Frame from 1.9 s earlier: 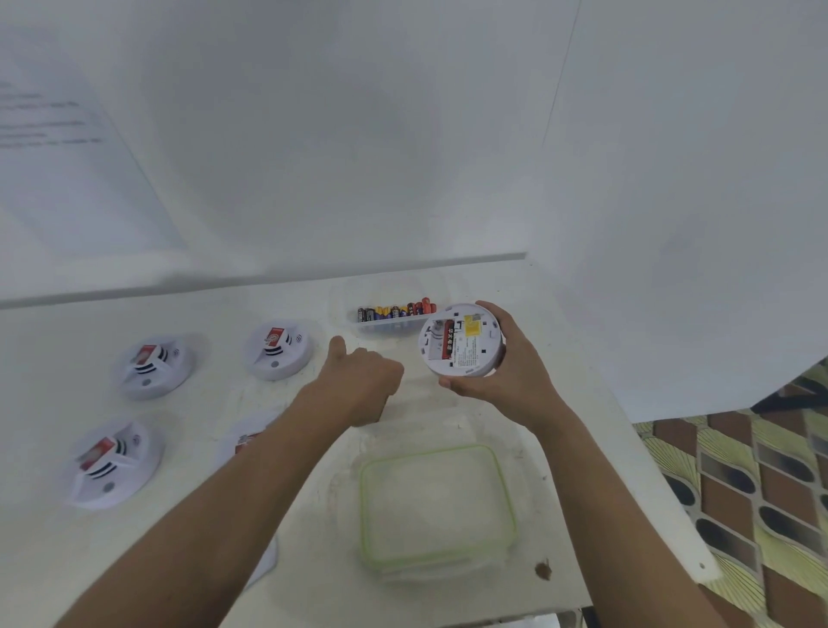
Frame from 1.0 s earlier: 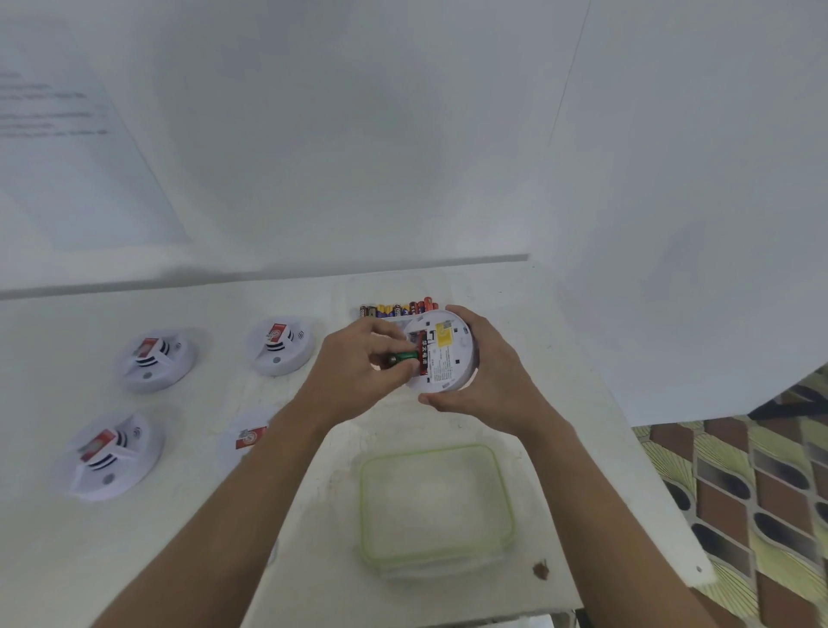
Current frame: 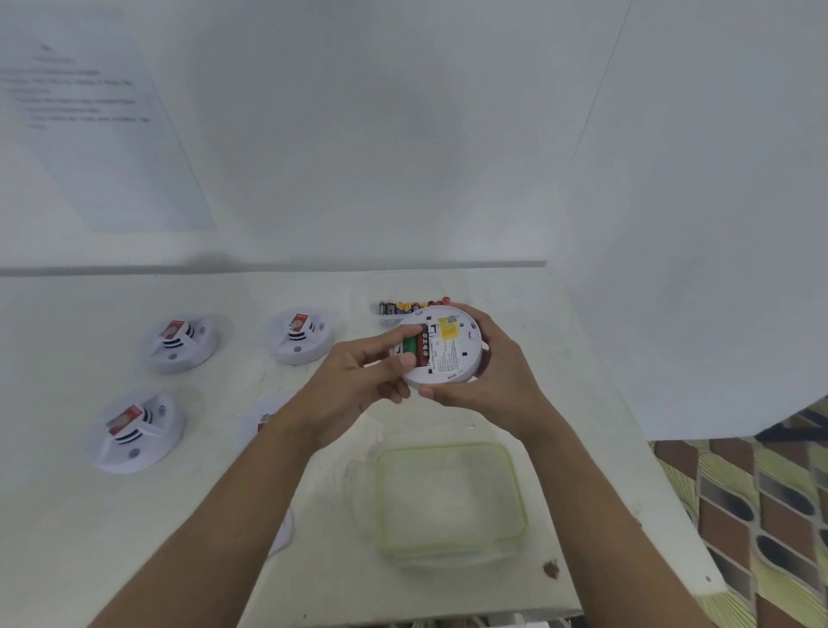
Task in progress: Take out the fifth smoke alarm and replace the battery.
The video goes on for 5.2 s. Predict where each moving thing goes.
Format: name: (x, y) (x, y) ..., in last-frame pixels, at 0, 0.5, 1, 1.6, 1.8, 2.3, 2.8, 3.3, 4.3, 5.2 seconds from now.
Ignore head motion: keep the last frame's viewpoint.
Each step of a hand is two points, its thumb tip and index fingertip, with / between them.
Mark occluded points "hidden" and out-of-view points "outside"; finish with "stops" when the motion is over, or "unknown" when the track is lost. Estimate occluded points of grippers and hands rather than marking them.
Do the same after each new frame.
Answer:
white round smoke alarm: (440, 344) (393, 363) (354, 406) (356, 478) (364, 512) (359, 569) (349, 584) (303, 565) (106, 530) outside
green battery: (410, 347) (360, 364) (325, 404) (322, 483) (328, 521) hidden hidden hidden hidden hidden
white smoke alarm back plate: (279, 531) (279, 531) (279, 531) (254, 516) (251, 489) (344, 518) (337, 521) (304, 516) hidden hidden
left hand: (411, 361)/(422, 332) (359, 372)/(373, 348) (254, 447)/(251, 448) (263, 579)/(243, 520) (257, 570)/(246, 508) outside/(345, 522) (362, 615)/(330, 514) (304, 611)/(288, 505) (72, 579)/(75, 539) (3, 578)/outside
right hand: (425, 391)/(442, 314) (374, 418)/(401, 329) (329, 463)/(379, 362) (346, 551)/(371, 427) (359, 593)/(376, 461) outside/(359, 493) outside/(343, 512) outside/(292, 504) (133, 503)/(140, 473) outside/(6, 465)

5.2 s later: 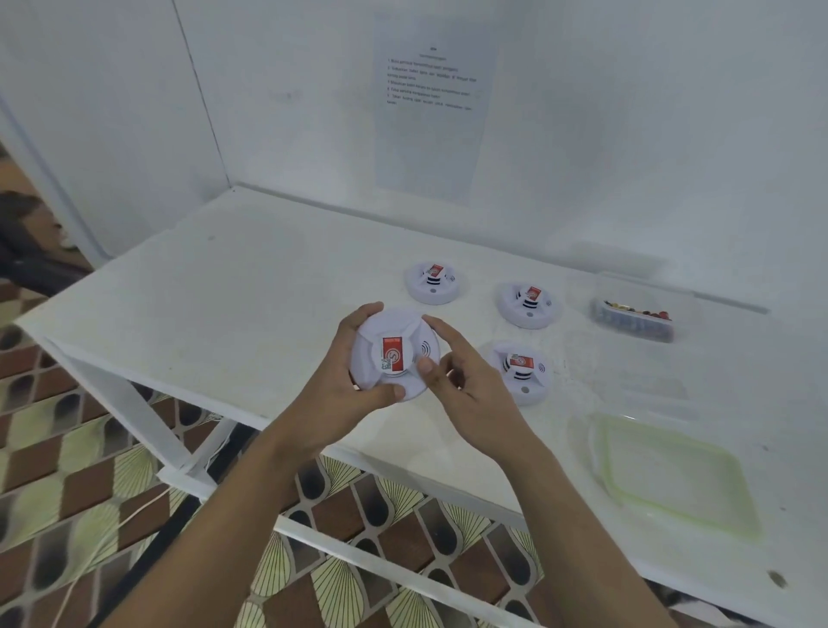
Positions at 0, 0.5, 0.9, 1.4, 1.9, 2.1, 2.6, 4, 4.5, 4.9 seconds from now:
white round smoke alarm: (395, 354) (372, 350) (361, 350) (355, 351) (348, 352) (349, 355) (352, 344) (449, 348) (439, 352) (442, 355)
white smoke alarm back plate: hidden hidden hidden hidden hidden hidden hidden (438, 341) (390, 342) (357, 381)
left hand: (407, 385)/(386, 310) (383, 382)/(364, 309) (376, 381)/(354, 307) (367, 383)/(347, 312) (362, 382)/(342, 314) (361, 388)/(345, 316) (344, 378)/(332, 316) (436, 370)/(440, 320) (390, 367)/(389, 331) (360, 402)/(366, 366)
right hand: (421, 355)/(421, 315) (394, 354)/(400, 313) (382, 353)/(390, 311) (378, 353)/(382, 313) (371, 355)/(377, 319) (373, 358)/(379, 323) (382, 342)/(377, 324) (443, 382)/(445, 314) (426, 387)/(444, 318) (429, 396)/(453, 328)

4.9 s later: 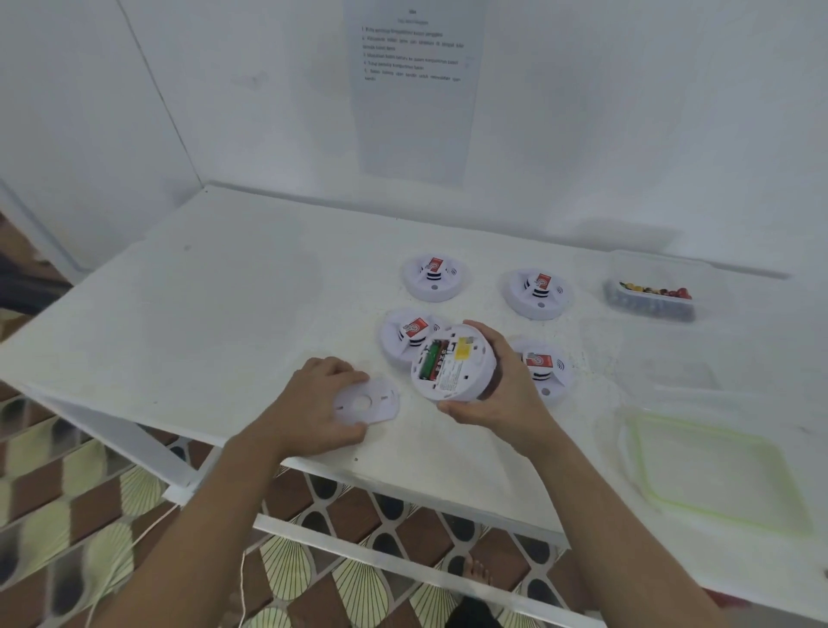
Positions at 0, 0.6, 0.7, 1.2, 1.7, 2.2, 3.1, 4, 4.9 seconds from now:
white round smoke alarm: (453, 364) (431, 375) (430, 376) (448, 359) (446, 370) (442, 372) stops
green battery: (430, 359) (404, 371) (403, 372) (424, 355) (423, 373) (419, 375) hidden hidden hidden
white smoke alarm back plate: (362, 403) (369, 416) (369, 416) (370, 402) (358, 400) (356, 427) (418, 377) (428, 371) (429, 378)
left hand: (368, 426)/(370, 380) (408, 359)/(420, 349) (408, 355)/(420, 350) (376, 394)/(377, 372) (369, 431)/(357, 377) (374, 411)/(355, 369) (425, 398)/(417, 346) (435, 396)/(424, 341) (438, 395)/(426, 345)
right hand: (443, 411)/(462, 333) (424, 427)/(431, 339) (424, 427)/(430, 338) (439, 409)/(458, 325) (448, 413)/(452, 335) (441, 414)/(444, 340) (442, 419)/(439, 344) (431, 418)/(427, 335) (440, 419)/(436, 334)

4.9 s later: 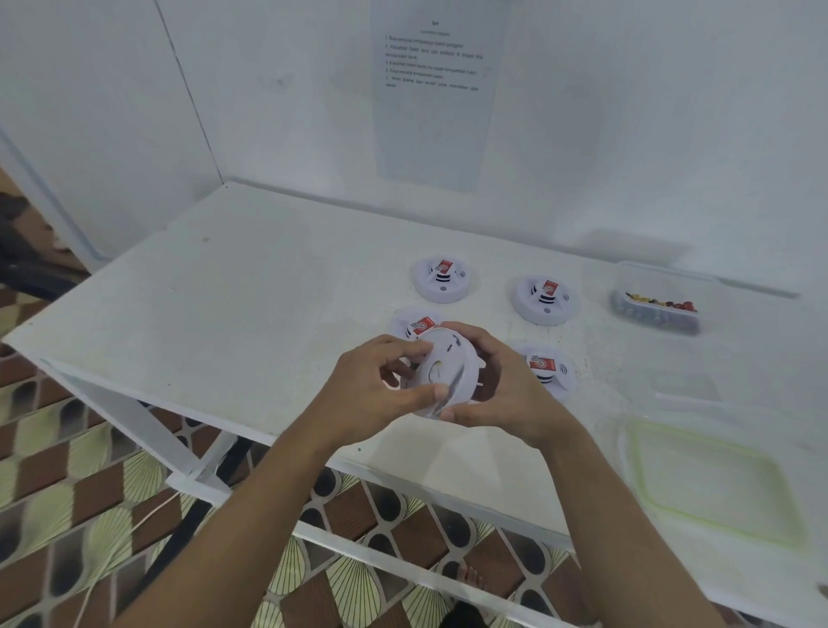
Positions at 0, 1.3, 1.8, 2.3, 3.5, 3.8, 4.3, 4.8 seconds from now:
white round smoke alarm: (442, 372) (444, 370) (442, 375) (442, 361) (409, 327) stops
white smoke alarm back plate: (435, 370) (432, 366) (430, 372) (436, 352) hidden hidden hidden hidden
left hand: (442, 388)/(433, 340) (438, 391)/(435, 335) (434, 399)/(432, 339) (427, 383)/(426, 344) (408, 361)/(381, 295) stops
right hand: (443, 413)/(443, 331) (448, 405)/(447, 327) (445, 407)/(441, 334) (448, 374)/(437, 333) (443, 337)/(444, 304) stops

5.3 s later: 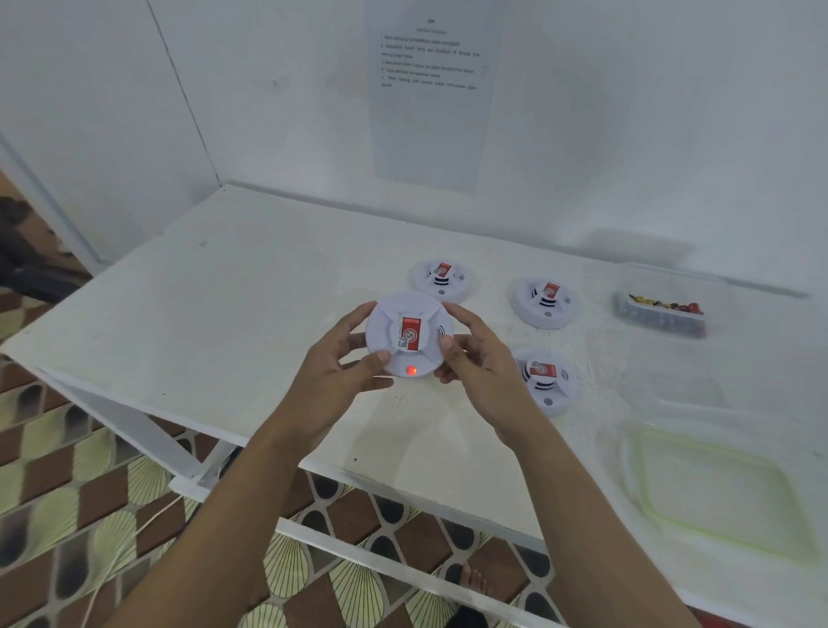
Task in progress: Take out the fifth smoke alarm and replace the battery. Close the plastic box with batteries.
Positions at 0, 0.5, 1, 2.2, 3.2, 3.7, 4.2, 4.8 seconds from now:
white round smoke alarm: (409, 334) (414, 323) (384, 335) (354, 306) (358, 305) (356, 299) stops
left hand: (387, 352)/(381, 303) (396, 337)/(388, 291) (358, 356)/(351, 306) (340, 317)/(320, 276) (356, 298)/(344, 283) (350, 301)/(330, 284) (436, 389)/(443, 360) (647, 480)/(608, 435)
right hand: (442, 336)/(438, 305) (450, 320)/(445, 292) (416, 338)/(411, 306) (377, 295)/(372, 271) (380, 285)/(379, 282) (381, 292)/(382, 269) (462, 370)/(455, 345) (794, 511)/(792, 475)

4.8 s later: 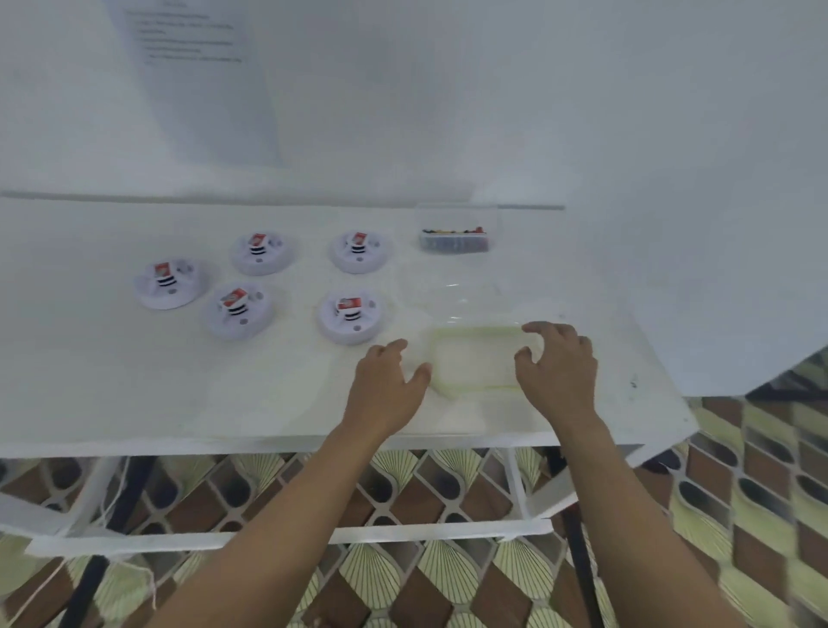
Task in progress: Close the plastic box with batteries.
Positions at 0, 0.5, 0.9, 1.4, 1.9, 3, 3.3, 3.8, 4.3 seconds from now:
clear lid with green rim: (481, 357) (480, 356) (507, 308) (486, 281) (456, 231) (456, 219) (453, 222) (462, 228) (465, 231)
left hand: (427, 362)/(405, 340) (427, 358)/(417, 345) (446, 315)/(443, 301) (438, 263)/(439, 260) (430, 212)/(408, 200) (427, 201)/(418, 190) (429, 203)/(409, 185) (451, 208)/(421, 211) (462, 206)/(448, 195)
right hand: (525, 352)/(526, 329) (551, 356)/(548, 342) (596, 317)/(594, 299) (562, 259)/(546, 259) (502, 216)/(504, 204) (492, 203)/(493, 202) (492, 205)/(493, 201) (497, 201)/(504, 207) (490, 198)/(496, 204)

